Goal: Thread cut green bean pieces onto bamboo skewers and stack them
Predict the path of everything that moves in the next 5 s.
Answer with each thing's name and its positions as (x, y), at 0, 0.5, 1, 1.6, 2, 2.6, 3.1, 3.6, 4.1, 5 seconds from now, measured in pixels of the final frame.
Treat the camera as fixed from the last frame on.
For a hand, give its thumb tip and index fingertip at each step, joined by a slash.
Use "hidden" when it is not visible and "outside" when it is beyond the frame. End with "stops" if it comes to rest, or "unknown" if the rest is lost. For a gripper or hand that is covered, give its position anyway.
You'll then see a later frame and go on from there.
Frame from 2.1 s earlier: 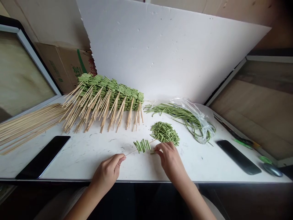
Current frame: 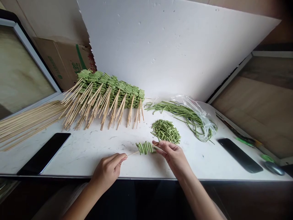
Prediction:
bamboo skewer with bean pieces: (143, 149) (142, 145) (141, 143) (144, 147) (144, 147) (145, 149) (144, 149) (142, 143) (144, 145) (145, 146)
cut green bean piece: (158, 144) (150, 142) (149, 140) (152, 144) (152, 145) (152, 146) hidden hidden hidden hidden
cut green bean piece: (155, 152) (155, 152) (156, 150) (164, 142) (163, 142) (161, 144) (153, 147) (151, 139) (153, 142) (154, 144)
cut green bean piece: hidden hidden hidden hidden hidden hidden hidden (155, 149) (164, 141) (162, 142)
right hand: (162, 141)/(159, 143) (158, 143)/(155, 141) (156, 149)/(153, 151) (165, 140)/(163, 142) (165, 141)/(161, 143) (164, 142)/(161, 143) (157, 144)/(155, 145) (157, 148)/(157, 146) (165, 139)/(161, 141) (165, 140)/(160, 141)

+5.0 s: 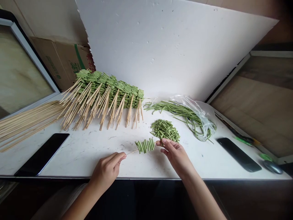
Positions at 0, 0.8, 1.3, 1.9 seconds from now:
cut green bean piece: (161, 142) (159, 143) (154, 144) (153, 142)
right hand: (164, 139)/(159, 141) (160, 140)/(156, 143) (155, 144)/(154, 145) (167, 138)/(159, 139)

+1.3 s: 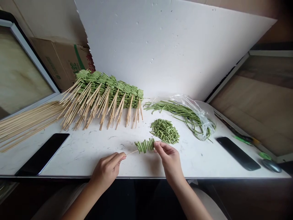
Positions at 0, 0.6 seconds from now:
right hand: (155, 143)/(153, 144) (166, 137)/(158, 138)

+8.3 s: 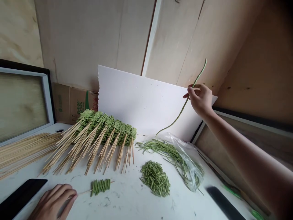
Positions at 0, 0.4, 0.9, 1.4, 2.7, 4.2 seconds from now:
long green bean: (188, 99) (166, 164) (120, 199) outside outside outside
left hand: (74, 197)/(76, 196) outside/(115, 184) (85, 185)/(91, 187) outside outside outside/(122, 219)
right hand: (188, 87)/(187, 88) (165, 103)/(161, 111) (207, 202)/(183, 183) outside outside outside

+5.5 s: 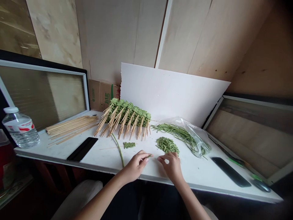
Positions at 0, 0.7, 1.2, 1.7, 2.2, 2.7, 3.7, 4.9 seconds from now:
long green bean: (123, 163) (127, 158) (128, 157) (128, 157) (129, 156) (129, 156) (128, 155) (126, 156)
left hand: (150, 158)/(154, 156) (152, 162)/(153, 163) (152, 162)/(153, 170) (150, 162)/(153, 159) (150, 163)/(151, 165) (147, 164)/(151, 170) (149, 161)/(152, 158) (147, 164)/(150, 169)
right hand: (158, 156)/(158, 158) (154, 162)/(154, 161) (156, 161)/(156, 163) (162, 156)/(162, 158) (156, 159)/(155, 161) (153, 165)/(152, 165) (164, 153)/(162, 155) (154, 162)/(153, 164)

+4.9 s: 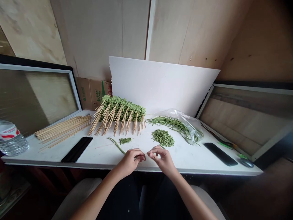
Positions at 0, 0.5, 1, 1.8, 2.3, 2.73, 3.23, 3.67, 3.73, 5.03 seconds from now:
left hand: (143, 156)/(146, 161) (144, 154)/(146, 157) (145, 155)/(146, 158) (145, 156)/(146, 160) (145, 156)/(145, 159) (145, 156)/(146, 160) (144, 154)/(145, 158) (141, 153)/(146, 153) (141, 153)/(146, 151) (145, 156)/(146, 164)
right hand: (149, 154)/(149, 156) (164, 147)/(163, 148) (163, 147)/(162, 145) (169, 147)/(165, 144) (167, 150)/(166, 152) (163, 146)/(163, 151) (155, 146)/(156, 150) unknown

